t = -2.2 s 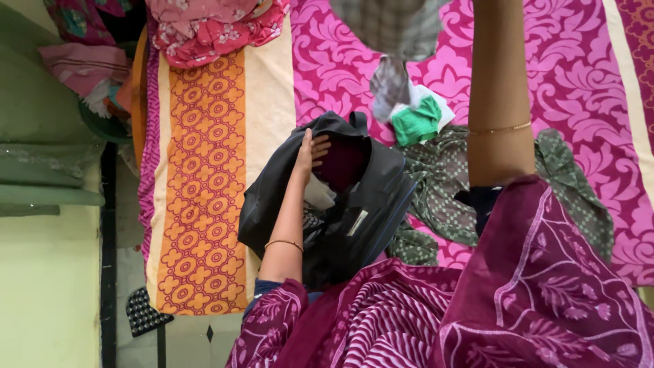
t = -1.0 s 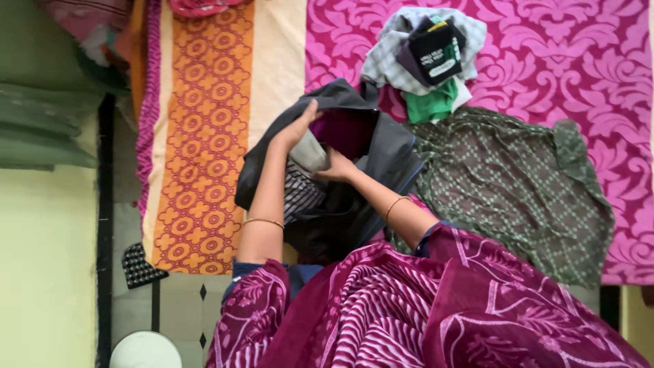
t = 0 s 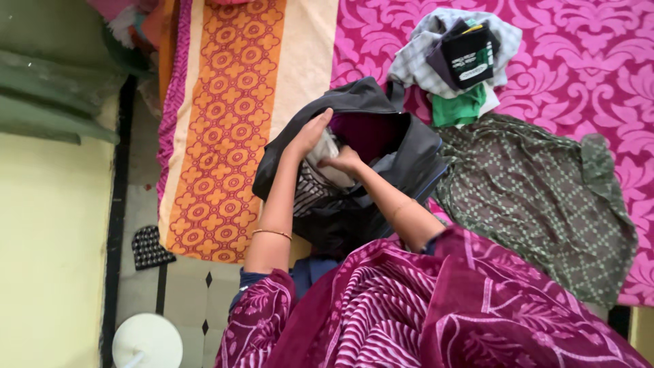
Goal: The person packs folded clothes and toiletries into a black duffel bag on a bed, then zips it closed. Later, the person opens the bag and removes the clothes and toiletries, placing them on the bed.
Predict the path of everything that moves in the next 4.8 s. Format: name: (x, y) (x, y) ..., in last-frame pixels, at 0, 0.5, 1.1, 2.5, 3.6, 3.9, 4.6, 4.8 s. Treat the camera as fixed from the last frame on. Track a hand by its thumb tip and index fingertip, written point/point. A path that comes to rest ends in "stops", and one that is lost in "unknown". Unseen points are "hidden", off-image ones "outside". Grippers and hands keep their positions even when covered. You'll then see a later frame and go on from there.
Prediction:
folded white cloth: (329, 155) (394, 108) (377, 12) (343, 67) stops
folded striped garment: (312, 189) (312, 189) (312, 189) (315, 185) (330, 160) (362, 106) (367, 28) (379, 50)
left hand: (328, 113)/(331, 114) (320, 90)/(355, 99) (361, 34)/(341, 16) (292, 144)/(301, 123) (307, 118)/(321, 125) (331, 111)/(347, 110) (357, 62)/(330, 34) (351, 94)/(352, 86)
right hand: (321, 165)/(336, 152) (411, 119)/(401, 105) (399, 17)/(397, 19) (342, 202)/(348, 182) (349, 172)/(349, 152) (365, 119)/(372, 96) (390, 33)/(404, 18) (387, 61)/(401, 40)

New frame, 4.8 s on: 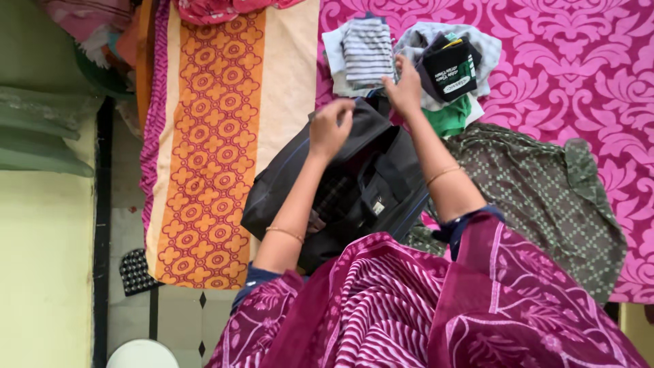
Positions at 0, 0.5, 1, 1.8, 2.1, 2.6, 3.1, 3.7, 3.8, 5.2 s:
black duffel bag: (339, 184) (347, 173) (342, 176) (349, 181) (350, 201) (331, 159) stops
black and white plaid garment: (335, 196) (335, 196) (313, 176) (302, 178) (336, 169) (429, 140) (477, 160) (497, 142) (501, 136) (460, 134)
left hand: (348, 113)/(349, 105) (303, 144)/(304, 143) (295, 151)/(302, 132) (312, 137)/(310, 134) (305, 111)/(324, 122) (375, 108)/(388, 106) (418, 92)/(443, 84) (474, 92)/(492, 83) (474, 90)/(477, 81) (355, 189)/(351, 185)
right hand: (383, 77)/(397, 56) (342, 184)/(343, 176) (337, 185)/(345, 167) (316, 200)/(316, 183) (369, 183)/(372, 170) (436, 160)/(445, 134) (510, 170)/(499, 146) (516, 158)/(491, 143) (522, 153)/(499, 140) (347, 179)/(350, 168)

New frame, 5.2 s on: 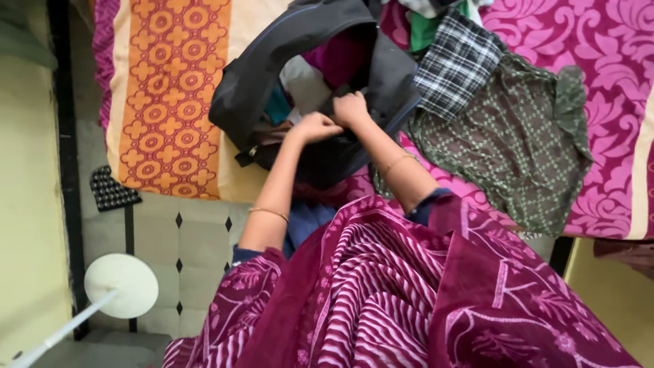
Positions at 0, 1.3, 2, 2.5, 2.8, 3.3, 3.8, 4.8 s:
black duffel bag: (315, 92) (315, 93) (321, 105) (335, 87) (335, 87) (335, 87) (335, 87) (323, 100)
folded gray jeans: hidden (352, 120) (310, 91) (305, 61) (409, 60) (508, 57) (480, 65) (480, 65)
left hand: (338, 127)/(333, 122) (348, 133)/(326, 104) (294, 120)/(291, 106) (273, 99)/(278, 74) (359, 56)/(367, 53) (486, 41)/(470, 38) (361, 93)/(359, 94) (257, 70)/(262, 68)
right hand: (330, 115)/(333, 103) (364, 153)/(355, 131) (356, 115)/(360, 98) (379, 79)/(358, 61) (482, 87)/(458, 64) (569, 75)/(547, 67) (441, 59)/(453, 41) (293, 123)/(311, 89)

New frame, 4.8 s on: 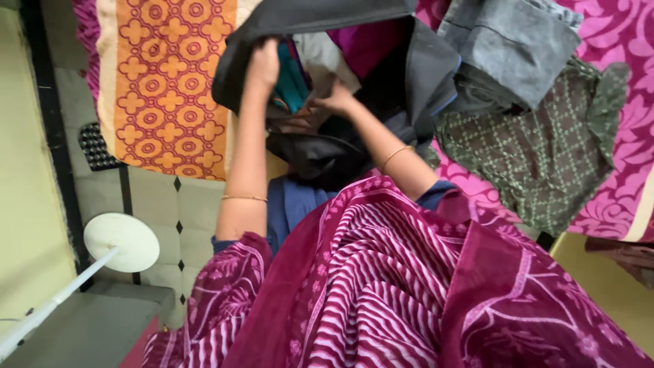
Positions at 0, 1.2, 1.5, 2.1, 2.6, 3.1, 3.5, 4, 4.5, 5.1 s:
black duffel bag: (337, 82) (332, 93) (314, 64) (314, 64) (314, 64) (314, 64) (338, 60) (345, 78) (471, 81) (471, 81)
light pink and teal clothes bundle: (296, 97) (330, 94) (371, 83) (455, 68) (584, 52) (553, 27) (552, 39) stops
folded grayish-white garment: (325, 59) (325, 59) (325, 59) (325, 59) (325, 59) (325, 59) (325, 59) (326, 87) (340, 105) (339, 110)
magenta blouse with gold trim: (366, 43) (366, 43) (366, 43) (366, 43) (366, 43) (366, 43) (366, 43) (366, 43) (371, 63) (367, 75)
left hand: (271, 42)/(275, 41) (288, 72)/(283, 67) (336, 85)/(335, 75) (421, 58)/(415, 26) (567, 23)/outside (490, 37)/(502, 0) (356, 53)/(338, 36) (309, 73)/(294, 66) (316, 84)/(301, 79) (333, 116)/(318, 109)
right hand: (306, 105)/(328, 69) (348, 88)/(349, 71) (393, 99)/(387, 77) (512, 83)/(491, 55) (619, 31)/(626, 25) (503, 55)/(531, 31) (399, 43)/(396, 25) (359, 28)/outside (360, 78)/(368, 38) (372, 77)/(367, 58)

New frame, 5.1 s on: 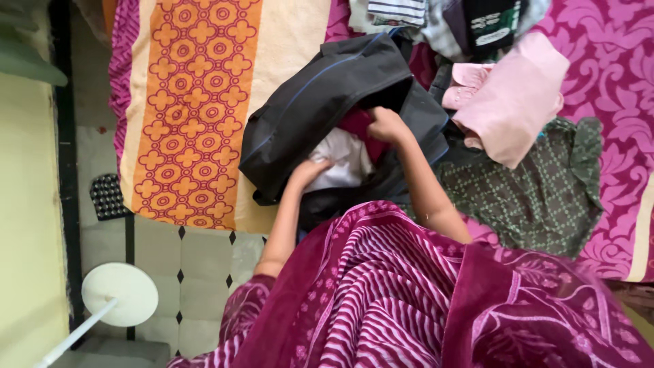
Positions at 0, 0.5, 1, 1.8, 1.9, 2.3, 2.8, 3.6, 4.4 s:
black duffel bag: (344, 128) (344, 128) (344, 128) (344, 128) (344, 128) (344, 128) (344, 128) (344, 129) (354, 111)
folded grayish-white garment: (339, 160) (335, 126) (372, 128) (429, 129) (446, 121) (514, 108) (485, 77) stops
magenta blouse with gold trim: (363, 128) (403, 65) (380, 73) (473, 100) (489, 90) (557, 50) (509, 51) (535, 51) (535, 51)
left hand: (333, 166)/(320, 160) (325, 128)/(319, 118) (353, 109)/(368, 99) (433, 88)/(443, 98) (469, 84)/(480, 75) (548, 46)/(535, 11) (473, 98)/(468, 84) (267, 163)/(244, 159) (291, 167)/(290, 173)
right hand: (366, 131)/(361, 114) (446, 133)/(441, 92) (403, 201)/(414, 151) (540, 143)/(538, 116) (557, 128)/(561, 103) (601, 79)/(606, 66) (527, 84)/(530, 63) (344, 155)/(333, 136) (291, 182)/(283, 170)

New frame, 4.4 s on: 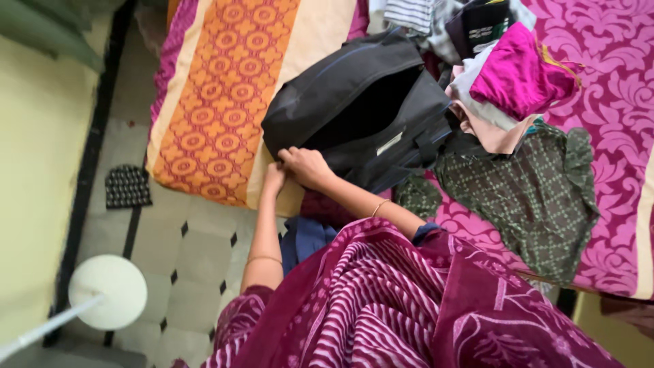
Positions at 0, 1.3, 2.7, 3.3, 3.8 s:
black duffel bag: (356, 114) (372, 98) (390, 99) (409, 87) (395, 81)
left hand: (290, 160)/(288, 165) (293, 167)/(282, 155) (360, 124)/(356, 120) (395, 94)/(395, 88) (392, 106)/(393, 100)
right hand: (289, 169)/(283, 157) (356, 107)/(363, 105) (410, 85)/(416, 89) (415, 82)/(422, 82) (440, 61)/(447, 62)

